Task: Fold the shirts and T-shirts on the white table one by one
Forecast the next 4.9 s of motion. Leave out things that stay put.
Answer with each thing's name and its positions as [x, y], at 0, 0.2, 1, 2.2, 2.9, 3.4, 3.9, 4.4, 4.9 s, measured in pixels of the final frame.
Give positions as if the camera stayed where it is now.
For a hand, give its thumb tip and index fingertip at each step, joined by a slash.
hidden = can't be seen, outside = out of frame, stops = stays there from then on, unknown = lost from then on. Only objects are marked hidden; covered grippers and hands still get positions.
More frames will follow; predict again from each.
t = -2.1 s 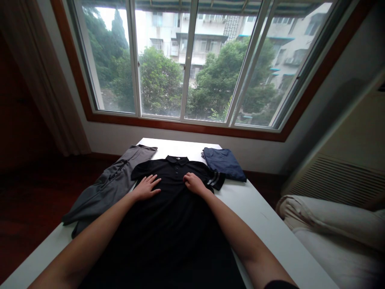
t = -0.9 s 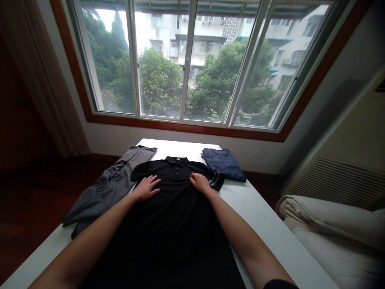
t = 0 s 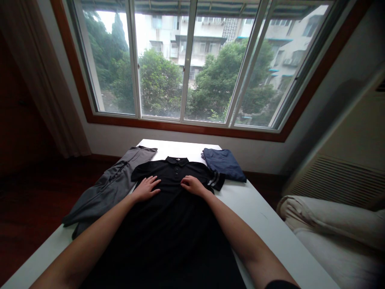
right hand: [183, 185]/[182, 184] [186, 182]/[185, 182] [192, 178]/[192, 179] [188, 181]/[189, 175] [190, 180]/[192, 174] [184, 183]/[185, 176] [183, 184]/[182, 177] stops

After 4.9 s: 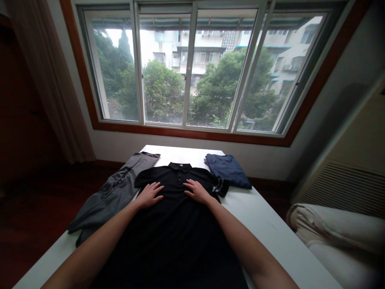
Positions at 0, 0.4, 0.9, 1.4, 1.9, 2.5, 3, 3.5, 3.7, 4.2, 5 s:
right hand: [186, 192]/[185, 184] [192, 187]/[193, 181] [195, 186]/[195, 181] [191, 187]/[192, 181] [187, 190]/[188, 182] [190, 186]/[192, 180] [195, 178]/[197, 173] [191, 177]/[194, 172] [192, 175]/[194, 172] [191, 174]/[194, 170] [190, 172]/[193, 168]

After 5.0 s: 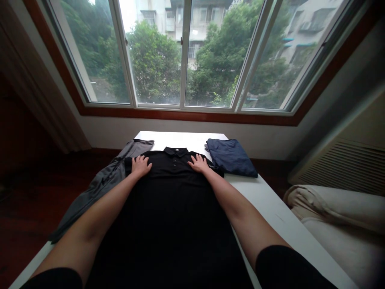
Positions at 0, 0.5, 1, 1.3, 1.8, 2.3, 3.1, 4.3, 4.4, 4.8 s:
left hand: [152, 164]/[149, 160] [164, 201]/[169, 188] unknown
right hand: [188, 163]/[192, 157] [190, 188]/[188, 179] [193, 234]/[187, 212] [213, 183]/[213, 174] [211, 163]/[213, 162] [198, 156]/[198, 158] [192, 167]/[197, 162] [151, 178]/[152, 169] [147, 178]/[148, 169] [142, 174]/[143, 167]

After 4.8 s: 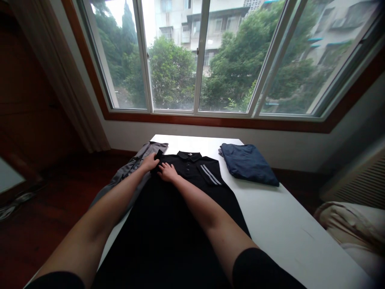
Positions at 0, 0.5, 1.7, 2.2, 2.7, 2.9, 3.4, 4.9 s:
black polo shirt: [177, 214] [181, 215] [193, 215] [190, 213] [193, 213] [194, 212] [182, 213] [185, 222]
left hand: [158, 160]/[157, 159] [175, 175]/[172, 171] [183, 170]/[179, 164] [217, 210]/[218, 208] outside outside outside/[219, 287] outside
right hand: [158, 173]/[158, 166] [189, 164]/[189, 166] [204, 172]/[208, 164] [217, 160]/[217, 156] [216, 165]/[216, 160] [214, 162]/[214, 159] [201, 149]/[202, 152] [193, 175]/[197, 168]

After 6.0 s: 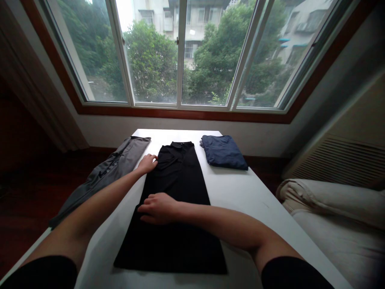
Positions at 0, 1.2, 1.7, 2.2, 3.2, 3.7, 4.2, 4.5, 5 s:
black polo shirt: [176, 197] [185, 195] [186, 194] [186, 194] [202, 205] [220, 205] stops
left hand: [157, 161]/[158, 159] [174, 144]/[171, 143] unknown
right hand: [142, 221]/[141, 213] [168, 241]/[159, 246] [177, 258]/[167, 256] [178, 259]/[178, 256] outside [277, 285]/outside [279, 278]/[281, 287] [258, 235]/[248, 229] [250, 259]/[237, 230]

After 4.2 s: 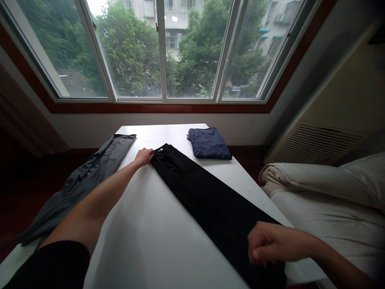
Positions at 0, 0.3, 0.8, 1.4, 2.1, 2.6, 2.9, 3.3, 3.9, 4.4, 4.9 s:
black polo shirt: [205, 197] [204, 196] [206, 197] [199, 193] [188, 187] [187, 188] [187, 190] [188, 187] [188, 192] [191, 233] [175, 191]
left hand: [153, 156]/[153, 156] [157, 154]/[157, 152] [167, 162]/[167, 154] [159, 160]/[157, 157] [158, 157]/[156, 150] [181, 243]/[186, 231] [194, 246]/[195, 243] [198, 240]/[197, 235] [201, 243]/[205, 243] [193, 262]/[193, 263] [144, 165]/[144, 164]
right hand: [251, 255]/[254, 262] [235, 219]/[228, 214] [229, 241]/[218, 217] [241, 222]/[233, 206] [232, 208]/[225, 200] [237, 220]/[229, 213] [242, 217]/[229, 211] [238, 210]/[227, 205] [242, 207]/[234, 205] [272, 176]/[266, 178] [177, 153]/[178, 155]

